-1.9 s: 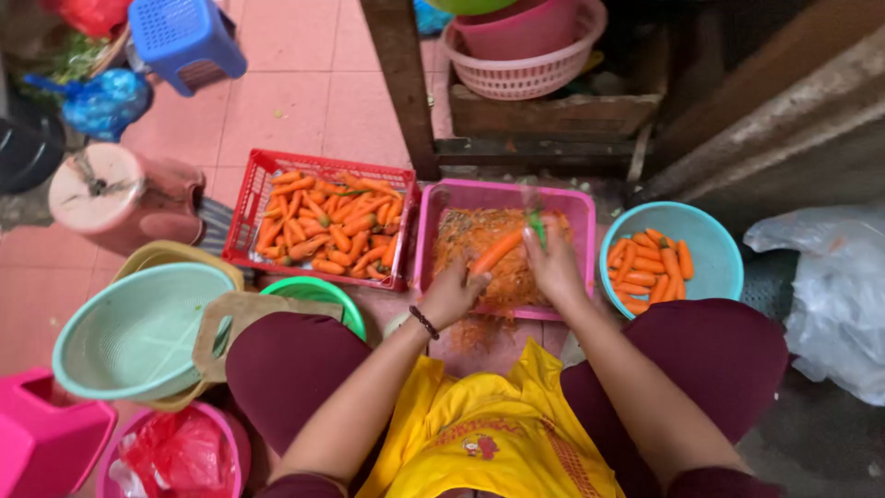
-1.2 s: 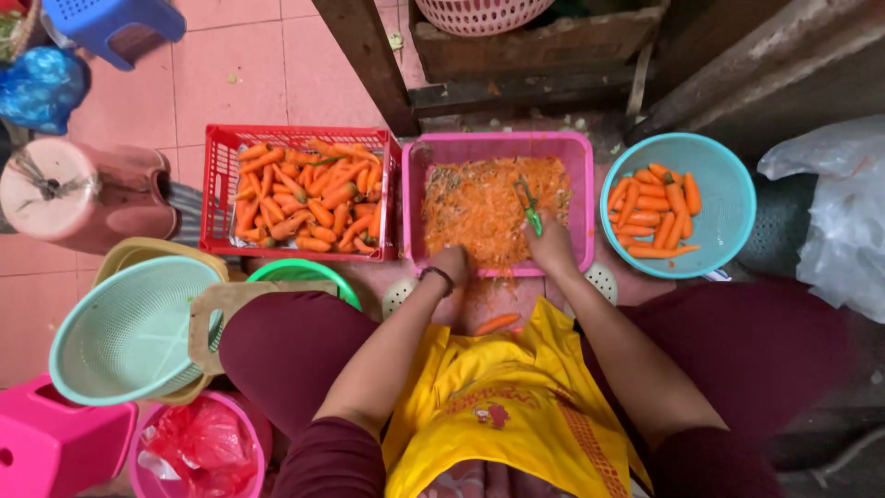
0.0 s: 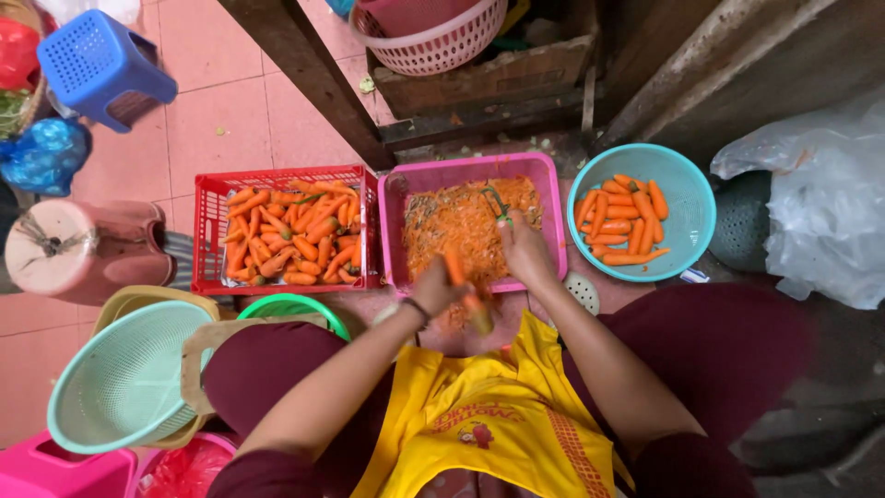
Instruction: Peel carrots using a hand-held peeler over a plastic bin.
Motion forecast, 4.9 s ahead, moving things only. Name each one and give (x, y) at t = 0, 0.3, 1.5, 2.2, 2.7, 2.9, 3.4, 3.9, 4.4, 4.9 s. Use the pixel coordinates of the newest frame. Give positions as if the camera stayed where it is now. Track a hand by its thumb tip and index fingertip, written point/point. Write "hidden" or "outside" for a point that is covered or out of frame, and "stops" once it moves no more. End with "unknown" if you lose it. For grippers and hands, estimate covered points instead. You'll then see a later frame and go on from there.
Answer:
orange carrot: (465, 286) (445, 245) (448, 244) (450, 245) (452, 232) (445, 240) (448, 235) (455, 242) (453, 234) (456, 244)
green-handled peeler: (498, 209) (482, 216) (484, 216) (487, 221) (456, 240) (477, 217) (451, 240) (492, 203) (449, 248) (485, 208)
left hand: (464, 284)/(449, 257) (457, 255)/(436, 226) (454, 267)/(448, 244) (449, 262)/(445, 253) (448, 251)/(443, 240) (447, 256)/(444, 249) (449, 262)/(445, 242) (448, 262)/(445, 245) (448, 260)/(440, 245) (451, 262)/(449, 244)
right hand: (501, 223)/(501, 225) (490, 229)/(489, 233) (495, 242)/(495, 228) (493, 241)/(499, 238) (474, 264)/(470, 244) (480, 238)/(488, 232) (469, 264)/(473, 258) (499, 223)/(504, 221) (460, 268)/(465, 249) (490, 233)/(500, 218)

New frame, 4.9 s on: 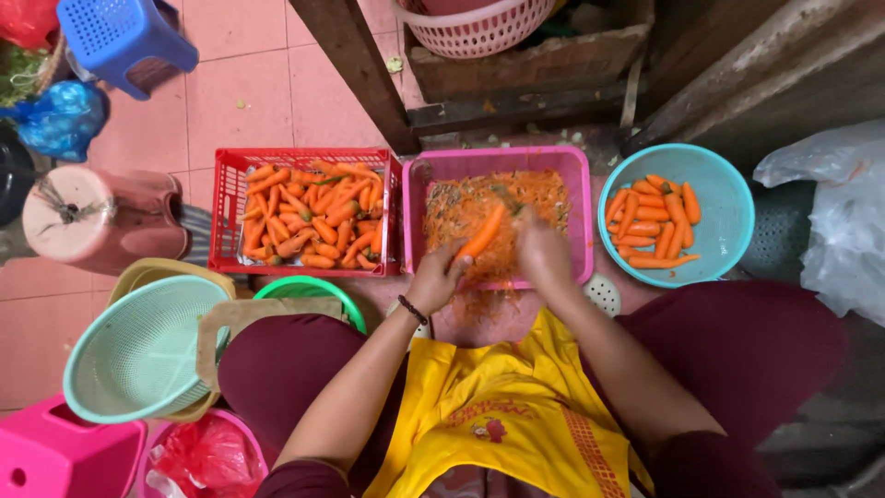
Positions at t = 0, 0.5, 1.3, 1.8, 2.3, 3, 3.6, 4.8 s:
orange carrot: (480, 238) (467, 244) (474, 235) (479, 240) (466, 240) stops
green-handled peeler: (510, 202) (499, 227) (471, 243) (513, 209) (481, 237) (477, 238) (498, 210) (467, 240)
left hand: (474, 256)/(472, 237) (468, 259)/(467, 241) (466, 255)/(464, 236) (467, 258)/(469, 235) (463, 262)/(461, 244) (454, 257)/(455, 245) (463, 264)/(459, 248) (468, 261)/(453, 234)
right hand: (514, 228)/(524, 213) (501, 249)/(507, 226) (480, 266)/(490, 245) (513, 233)/(523, 220) (491, 264)/(495, 256) (484, 260)/(495, 243) (515, 243)/(515, 218) (482, 264)/(483, 249)

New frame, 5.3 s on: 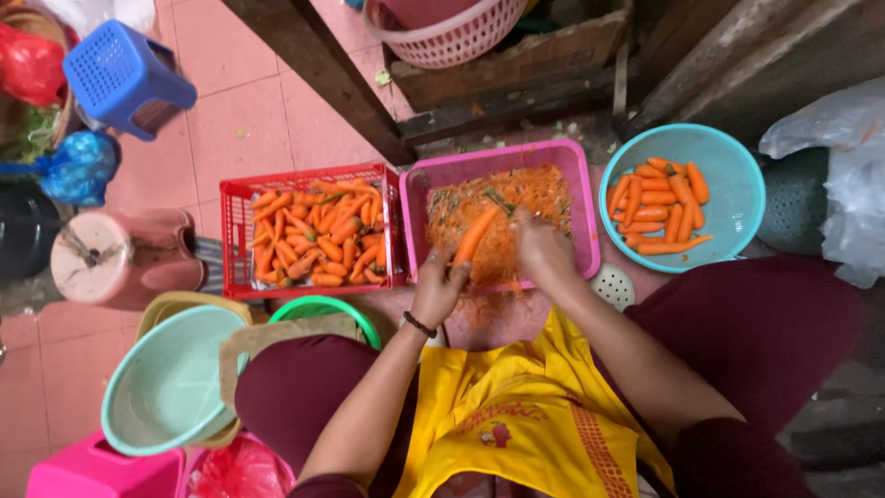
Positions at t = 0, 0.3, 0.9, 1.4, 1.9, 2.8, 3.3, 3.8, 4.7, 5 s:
orange carrot: (472, 239) (471, 241) (475, 230) (476, 237) (469, 241) (485, 272) (484, 264) (469, 227) (482, 231) (480, 231)
green-handled peeler: (503, 205) (496, 212) (468, 244) (509, 199) (477, 237) (489, 238) (508, 217) (468, 241) (516, 190) (510, 192)
left hand: (468, 265)/(460, 244) (468, 261)/(465, 244) (465, 256)/(464, 255) (472, 262)/(471, 261) (461, 247)/(465, 257) (473, 253)/(452, 244) (479, 244)/(487, 245) (473, 249)/(470, 240) (468, 253)/(477, 266) (469, 253)/(473, 270)
right hand: (514, 228)/(524, 218) (509, 237)/(517, 228) (483, 261)/(487, 253) (520, 224)/(523, 204) (492, 259)/(493, 243) (482, 261)/(499, 256) (483, 234)/(501, 203) (483, 262)/(483, 251) (521, 211)/(528, 203) (512, 215)/(520, 201)

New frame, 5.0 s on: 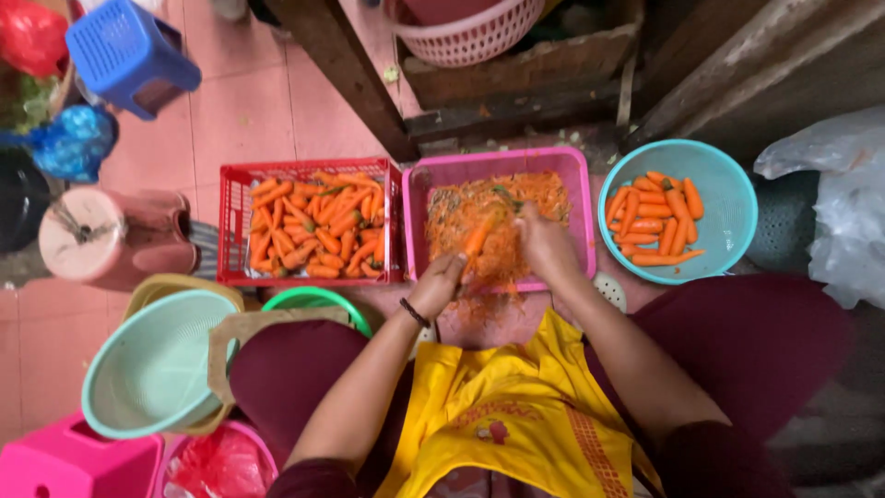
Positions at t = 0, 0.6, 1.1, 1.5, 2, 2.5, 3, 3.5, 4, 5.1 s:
orange carrot: (480, 238) (478, 240) (478, 250) (478, 251) (469, 242) (476, 251) (485, 257) (466, 232) (472, 231) (473, 239)
green-handled peeler: (512, 202) (485, 241) (505, 202) (499, 213) (466, 254) (506, 213) (512, 212) (480, 233) (485, 216) (491, 230)
left hand: (467, 259)/(470, 276) (468, 262)/(470, 273) (459, 263)/(465, 282) (461, 266)/(469, 279) (450, 266)/(459, 282) (454, 267)/(458, 289) (490, 287)/(485, 273) (464, 255)/(474, 266) (462, 254)/(473, 260) (469, 262)/(462, 248)
right hand: (512, 224)/(520, 211) (498, 262)/(502, 255) (517, 225)/(519, 219) (510, 238)/(518, 227) (480, 271)/(485, 269) (515, 230)/(521, 228) (496, 223)/(503, 230) (502, 255)/(501, 241) (512, 237)/(506, 220) (502, 242)/(513, 245)

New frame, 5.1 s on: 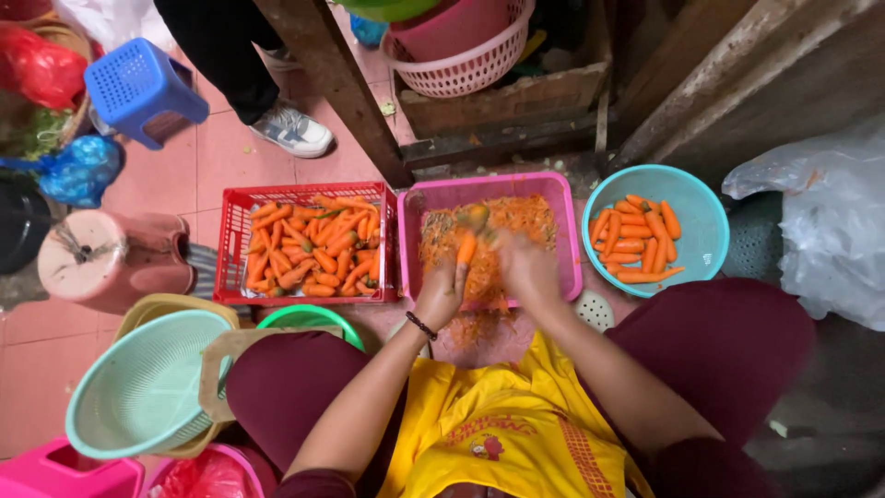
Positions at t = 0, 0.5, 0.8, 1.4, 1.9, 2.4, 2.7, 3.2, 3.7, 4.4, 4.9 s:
green-handled peeler: (487, 235) (480, 222) (476, 234) (485, 218) (510, 214) (459, 255) (456, 256) (492, 220) (478, 252) (498, 220) (485, 231)
left hand: (465, 265)/(458, 252) (441, 249)/(451, 277) (438, 255)/(448, 278) (455, 264)/(454, 275) (467, 273)/(470, 269) (474, 277)/(466, 268) (469, 270)/(460, 262) (476, 273)/(467, 265) (465, 268)/(460, 250) stops
right hand: (497, 247)/(508, 249) (501, 242)/(493, 225) (499, 257)/(494, 242) (502, 233)/(507, 237) (499, 220)/(504, 216) (482, 273)/(479, 267) (480, 273)/(481, 266) (512, 241)/(511, 235) (492, 268)/(492, 263) (514, 242)/(515, 231) (499, 253)/(502, 245)

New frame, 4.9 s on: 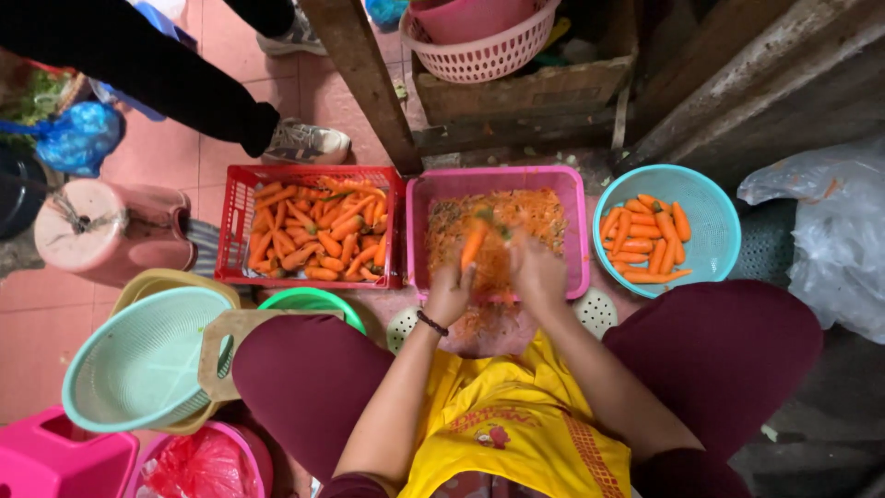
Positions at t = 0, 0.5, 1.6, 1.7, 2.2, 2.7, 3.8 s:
orange carrot: (473, 243) (487, 247) (458, 243) (459, 242) (459, 234) (492, 261) (463, 249)
green-handled peeler: (496, 225) (508, 217) (501, 252) (501, 251) (518, 224) (521, 221) (466, 267)
left hand: (474, 265)/(467, 242) (483, 263)/(486, 253) (452, 256)/(464, 272) (451, 256)/(463, 271) (452, 254)/(464, 240) (471, 285)/(484, 268) (446, 267)/(463, 273)
right hand: (509, 248)/(512, 241) (516, 236)/(523, 230) (519, 269)/(522, 272) (517, 270)/(521, 272) (528, 244)/(538, 261) (534, 244)/(539, 245) (484, 286)/(480, 274)

